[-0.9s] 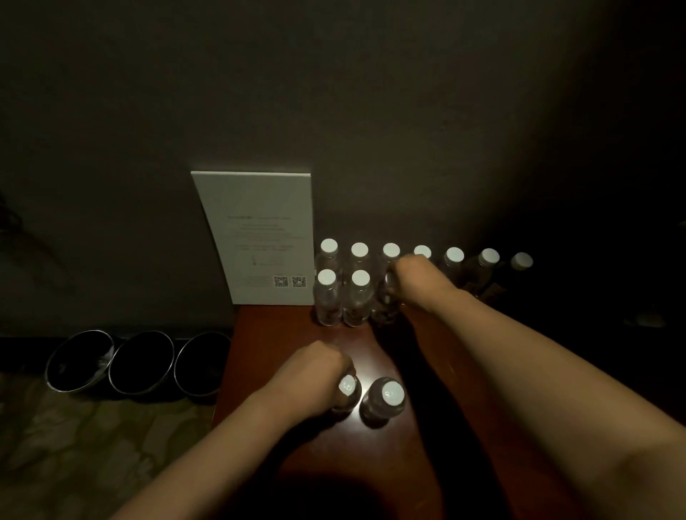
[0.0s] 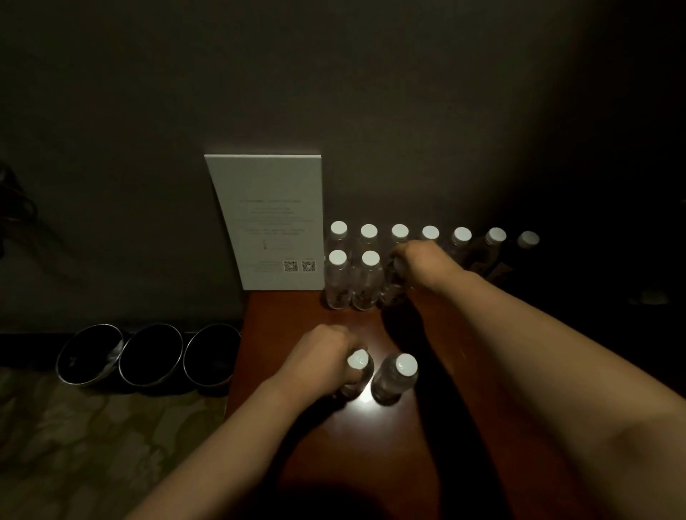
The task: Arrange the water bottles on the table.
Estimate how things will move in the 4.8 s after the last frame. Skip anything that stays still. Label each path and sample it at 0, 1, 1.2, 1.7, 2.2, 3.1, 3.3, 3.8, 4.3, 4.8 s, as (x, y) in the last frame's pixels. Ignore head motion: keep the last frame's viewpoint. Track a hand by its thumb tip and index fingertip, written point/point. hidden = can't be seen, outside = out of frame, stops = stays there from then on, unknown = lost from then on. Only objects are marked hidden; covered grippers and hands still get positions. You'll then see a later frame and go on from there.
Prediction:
clear water bottle with white cap: (394, 378) (392, 381) (395, 378) (450, 331) (448, 292) (434, 285) (438, 280) stops
clear water bottle with white cap: (356, 374) (351, 388) (353, 386) (404, 347) (416, 331) (415, 331) (412, 332) (416, 337) (482, 304) (465, 285)
left hand: (359, 369)/(361, 352) (359, 374)/(360, 347) (362, 370)/(359, 344) (410, 330)/(399, 322) (420, 317)/(408, 306) (421, 322)/(405, 305) (405, 330)/(395, 303) (392, 329)/(389, 309) (423, 322)/(412, 300) (418, 320)/(404, 300)
right hand: (401, 261)/(393, 262) (411, 377)/(397, 352) (410, 372)/(399, 352) (465, 313)/(464, 304) (447, 273)/(464, 271) (431, 271)/(446, 252) (424, 313)/(424, 293) (413, 338)/(414, 312) (479, 302)/(483, 282) (461, 274)/(472, 264)

